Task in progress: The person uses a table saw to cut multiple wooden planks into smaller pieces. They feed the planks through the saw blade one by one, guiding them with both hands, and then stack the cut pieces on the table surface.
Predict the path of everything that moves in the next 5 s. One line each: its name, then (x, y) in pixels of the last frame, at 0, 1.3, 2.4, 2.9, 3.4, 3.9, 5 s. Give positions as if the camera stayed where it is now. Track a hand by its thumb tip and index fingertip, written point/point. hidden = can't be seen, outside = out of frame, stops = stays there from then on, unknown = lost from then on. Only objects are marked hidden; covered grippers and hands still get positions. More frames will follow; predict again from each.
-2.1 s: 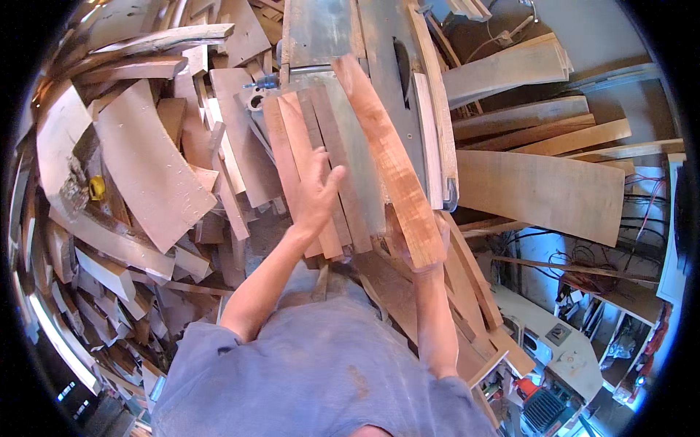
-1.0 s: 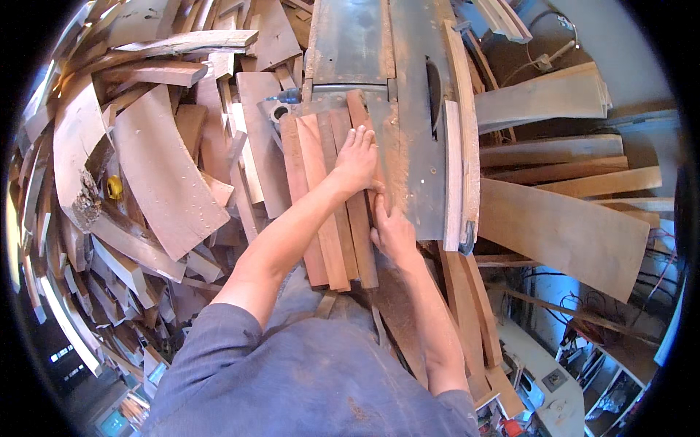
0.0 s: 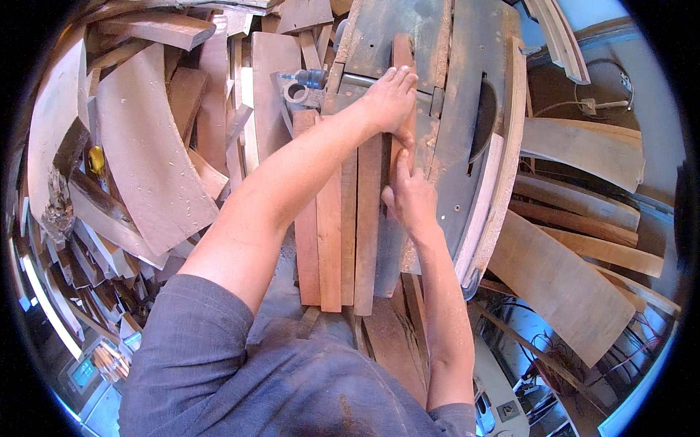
reddish-brown wooden plank: (404, 107) (416, 23) (430, 287) (441, 253) (452, 238) (458, 224) (469, 201)
left hand: (405, 141)/(409, 83) (280, 231)/(261, 196) (437, 285)/(432, 272) (439, 240)/(439, 217) (446, 224)/(446, 202) (454, 211)/(453, 188) (450, 243)/(452, 220)
right hand: (393, 189)/(407, 151) (410, 57)/(422, 38) (398, 353)/(411, 339) (426, 317)/(411, 311) (430, 306)/(413, 315) (436, 293)/(421, 303) (452, 262)/(436, 272)

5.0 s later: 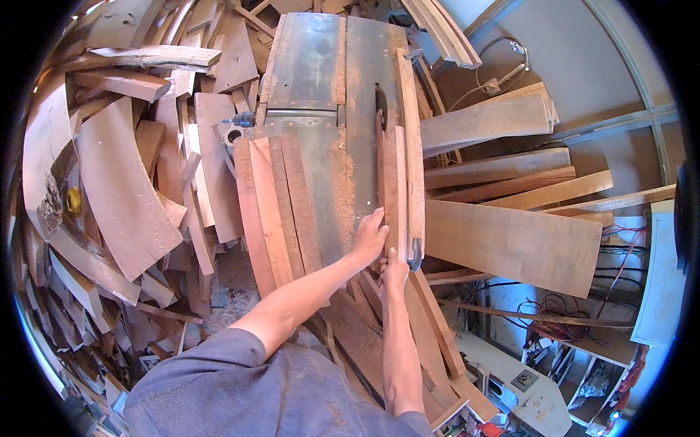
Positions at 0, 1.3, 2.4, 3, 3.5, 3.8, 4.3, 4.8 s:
reddish-brown wooden plank: (390, 188) (391, 167) (388, 143) (390, 134) (390, 133) (389, 132) (388, 128) (389, 120)
left hand: (386, 228)/(381, 209) (385, 202)/(380, 183) (383, 194)/(378, 178) (382, 185)/(378, 170) (382, 185)/(378, 170) (382, 186)/(377, 170) (309, 195)/(310, 181) (285, 189)/(284, 178)
right hand: (395, 246)/(383, 258) (394, 222)/(383, 236) (392, 201)/(382, 213) (391, 193)/(381, 206) (398, 208)/(397, 189) (398, 209)/(397, 189) (399, 200)/(397, 182) (399, 190)/(397, 172)

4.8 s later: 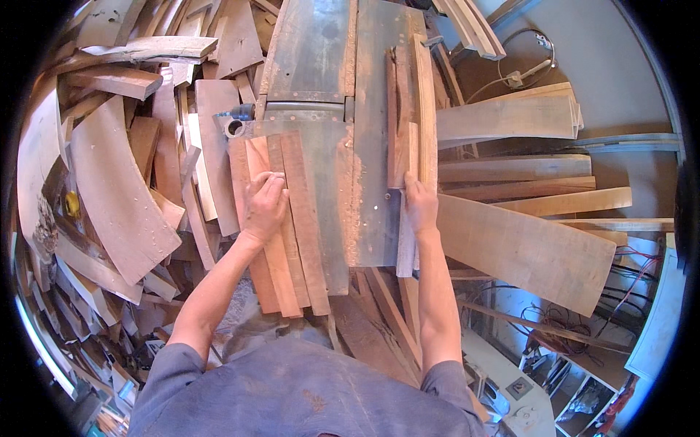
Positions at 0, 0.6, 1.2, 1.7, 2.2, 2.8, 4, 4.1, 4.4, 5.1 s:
reddish-brown wooden plank: (402, 115) (402, 106) (402, 99) (402, 93) (406, 84) (404, 39) (367, 235) (364, 236) (370, 233) (331, 139)
left hand: (285, 192)/(284, 180) (285, 193)/(284, 182) (286, 193)/(284, 183) (285, 193)/(283, 184) (284, 195)/(282, 185) (285, 199)/(283, 192) (277, 214)/(272, 201) (274, 223)/(269, 209) (220, 267)/(214, 256) (249, 260)/(245, 239)
right hand: (410, 192)/(408, 172) (411, 182)/(409, 162) (411, 170)/(409, 152) (408, 162)/(408, 146) (410, 153)/(409, 139) (420, 93)/(414, 80) (372, 309)/(370, 294) (368, 308)/(366, 294) (365, 297)/(362, 283) (343, 232)/(335, 218)

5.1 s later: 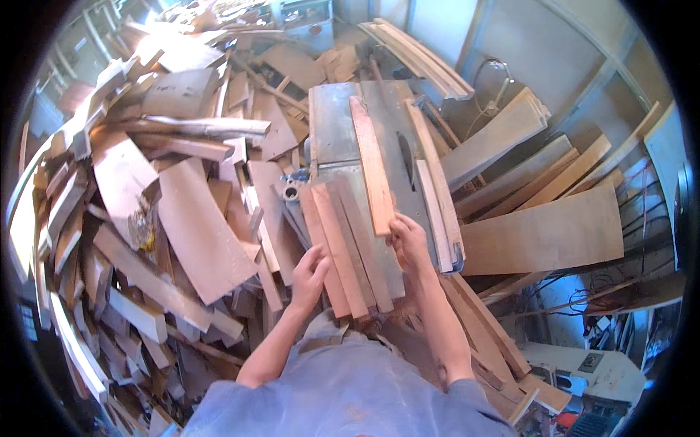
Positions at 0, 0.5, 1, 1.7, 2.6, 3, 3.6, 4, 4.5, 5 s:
reddish-brown wooden plank: (373, 164) (370, 267) (377, 277) (304, 279) (369, 264) (389, 277) (348, 273) (364, 284) (357, 293) (313, 288)
pale pinkish wooden strip: (435, 215) (435, 215) (435, 215) (438, 223) (479, 343) outside (503, 436) stops
pale yellowish wooden strip: (523, 408) (523, 408) (523, 408) (523, 408) (523, 408) (523, 408) (523, 408) outside (461, 334) (438, 252)
left hand: (326, 260)/(321, 248) (361, 245)/(376, 247) (360, 255)/(379, 258) (273, 262)/(291, 255) (368, 224)/(383, 235) (391, 238)/(408, 253) (346, 244)/(359, 249) (339, 262)/(362, 269) (326, 264)/(352, 267) (276, 262)/(302, 262)
right hand: (392, 221)/(385, 217) (408, 339)/(412, 323) (417, 347)/(426, 331) (445, 273)/(442, 276) (446, 378)/(437, 373) outside outside outside (453, 370)/(449, 372) (443, 273)/(446, 283)

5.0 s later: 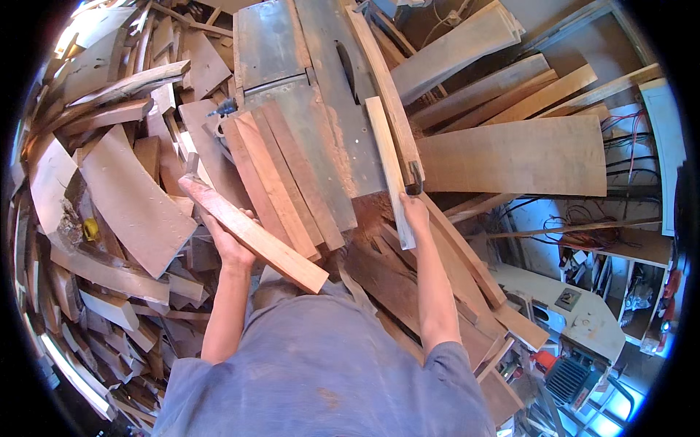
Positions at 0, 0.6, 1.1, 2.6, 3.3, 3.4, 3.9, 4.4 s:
reddish-brown wooden plank: (252, 235) (256, 235) (250, 238) (375, 196) (384, 174) (384, 173) (384, 168) (378, 155)
pale yellowish wooden strip: (392, 172) (393, 171) (388, 162) (388, 127) stops
left hand: (207, 215)/(234, 209) (217, 205)/(242, 204) (208, 215)/(237, 210) (378, 183)/(370, 181) (375, 167)/(370, 151) (375, 167)/(371, 151) (373, 163)/(369, 148) (367, 148)/(364, 133)
right hand: (400, 195)/(405, 205) (400, 234)/(415, 225) (401, 217)/(399, 223) (396, 256)/(393, 253) (401, 239)/(392, 248) (401, 240)/(392, 253) (400, 235)/(393, 250) (395, 222)/(388, 236)

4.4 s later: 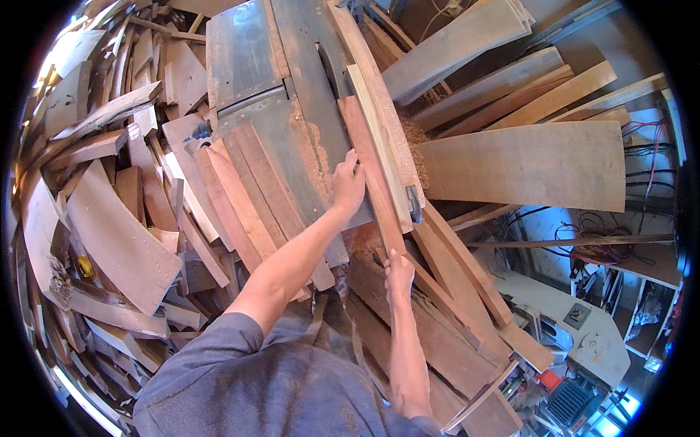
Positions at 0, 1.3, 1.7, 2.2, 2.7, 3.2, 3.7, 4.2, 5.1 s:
reddish-brown wooden plank: (373, 175) (368, 146) (367, 137) (364, 128) (361, 123) (358, 118) (355, 110) (352, 99) (345, 86)
left hand: (360, 168)/(356, 150) (370, 176)/(365, 162) (367, 165)/(362, 149) (364, 155)/(360, 139) (363, 152)/(358, 139) (362, 148)/(357, 135) (260, 202)/(256, 192) (264, 200)/(262, 195) (264, 203)/(263, 199)
right hand: (394, 250)/(386, 265) (389, 216)/(383, 230) (387, 205)/(381, 219) (384, 194)/(379, 211) (394, 200)/(387, 176) (391, 184)/(383, 167) (388, 172)/(380, 154) (385, 160)/(377, 141) (381, 140)/(371, 124)

